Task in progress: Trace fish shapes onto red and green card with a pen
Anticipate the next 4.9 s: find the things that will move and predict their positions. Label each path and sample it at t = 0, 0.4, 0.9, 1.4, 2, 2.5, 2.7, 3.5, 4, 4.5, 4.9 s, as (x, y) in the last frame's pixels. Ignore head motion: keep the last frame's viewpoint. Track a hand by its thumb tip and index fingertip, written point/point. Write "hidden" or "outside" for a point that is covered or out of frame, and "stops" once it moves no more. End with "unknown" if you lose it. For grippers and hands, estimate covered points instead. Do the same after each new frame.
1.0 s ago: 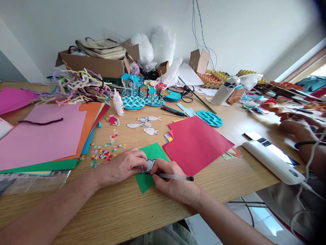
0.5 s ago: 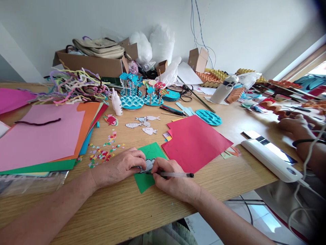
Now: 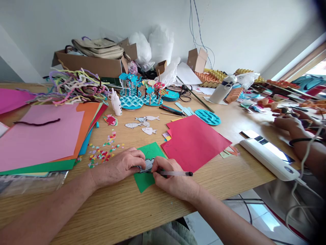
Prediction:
translucent pen with black ends: (171, 173) (177, 169) (172, 171) (172, 173) (173, 172) (172, 168) (172, 168) (173, 165) stops
right hand: (156, 173)/(156, 175) (160, 170)/(160, 171) (158, 173)/(156, 174) (158, 174)/(155, 175) (159, 173)/(158, 175) (160, 171)/(159, 172) (160, 171)/(159, 172) (161, 170)/(160, 170) (163, 168)/(162, 168) stops

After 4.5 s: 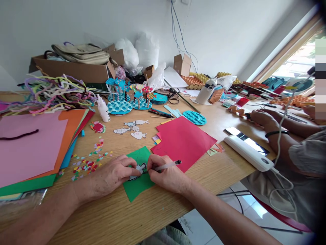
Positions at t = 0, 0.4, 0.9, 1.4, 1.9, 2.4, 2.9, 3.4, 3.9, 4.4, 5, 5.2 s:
right hand: (152, 174)/(151, 173) (154, 173)/(151, 173) (154, 172)/(153, 171) (152, 172)/(151, 172) (151, 171)/(150, 172) (151, 171)/(149, 170) (152, 170)/(150, 169) (155, 168)/(153, 168) stops

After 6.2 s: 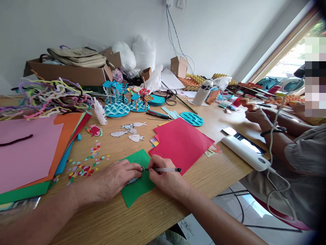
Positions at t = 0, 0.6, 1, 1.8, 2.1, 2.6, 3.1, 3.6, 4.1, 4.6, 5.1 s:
right hand: (154, 171)/(151, 172) (153, 170)/(151, 170) (151, 169)/(148, 169) (152, 168)/(150, 168) (151, 167)/(148, 167) (148, 169)/(145, 169) (151, 166)/(149, 166) (149, 167)/(147, 167) (148, 170)/(144, 170) stops

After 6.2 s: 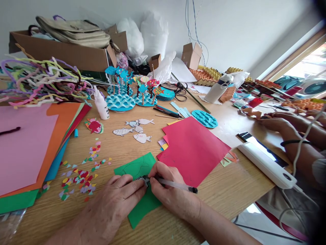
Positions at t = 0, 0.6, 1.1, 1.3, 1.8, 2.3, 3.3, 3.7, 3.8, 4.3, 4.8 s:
left hand: (131, 190)/(148, 187) (131, 190)/(148, 187) (131, 192)/(147, 187) (132, 193)/(148, 187) (131, 191)/(148, 187) (127, 193)/(148, 185) (125, 193)/(147, 188) (124, 197)/(148, 187) (124, 198)/(148, 188) (121, 204)/(150, 188) (120, 206)/(151, 187)

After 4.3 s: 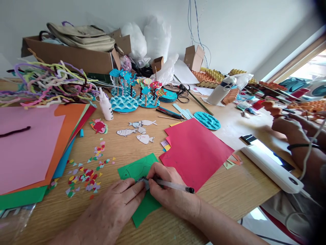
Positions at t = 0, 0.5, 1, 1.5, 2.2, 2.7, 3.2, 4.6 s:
translucent pen with black ends: (170, 184) (171, 181) (170, 180) (170, 184) (166, 184) (164, 183) (162, 184) (159, 182)
left hand: (124, 203)/(153, 188) (124, 204)/(154, 187) (122, 207)/(153, 188) (122, 208)/(152, 188) (121, 207)/(153, 188) (118, 209)/(149, 192) (117, 208)/(149, 193) (118, 210)/(147, 195)
right hand: (153, 181)/(150, 182) (154, 179)/(152, 181) (154, 179)/(151, 182) (153, 180)/(150, 182) (149, 182)/(147, 184) (148, 183)/(145, 185) (146, 185)/(143, 187) (145, 184)/(142, 185)

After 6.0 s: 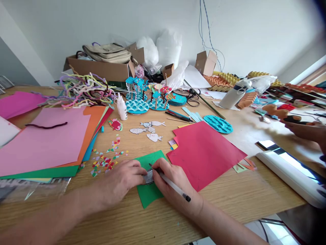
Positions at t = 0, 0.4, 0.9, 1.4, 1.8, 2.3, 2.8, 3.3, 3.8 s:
translucent pen with black ends: (170, 183) (171, 179) (171, 180) (170, 179) (169, 170) (165, 167) (164, 168) (162, 169) (158, 166)
left hand: (139, 176)/(149, 184) (143, 165)/(145, 174) (141, 198)/(149, 197) (154, 198)/(158, 183) (154, 198)/(157, 187) (153, 199)/(158, 187) (155, 200)/(158, 187) (159, 201)/(158, 188) (160, 201)/(158, 188)
right hand: (155, 171)/(153, 173) (156, 170)/(155, 172) (156, 169)/(155, 171) (155, 170)/(154, 174) (152, 171)/(150, 172) (152, 174)/(150, 175) (152, 174)/(150, 175) (149, 176)/(147, 178) (147, 178)/(144, 179)

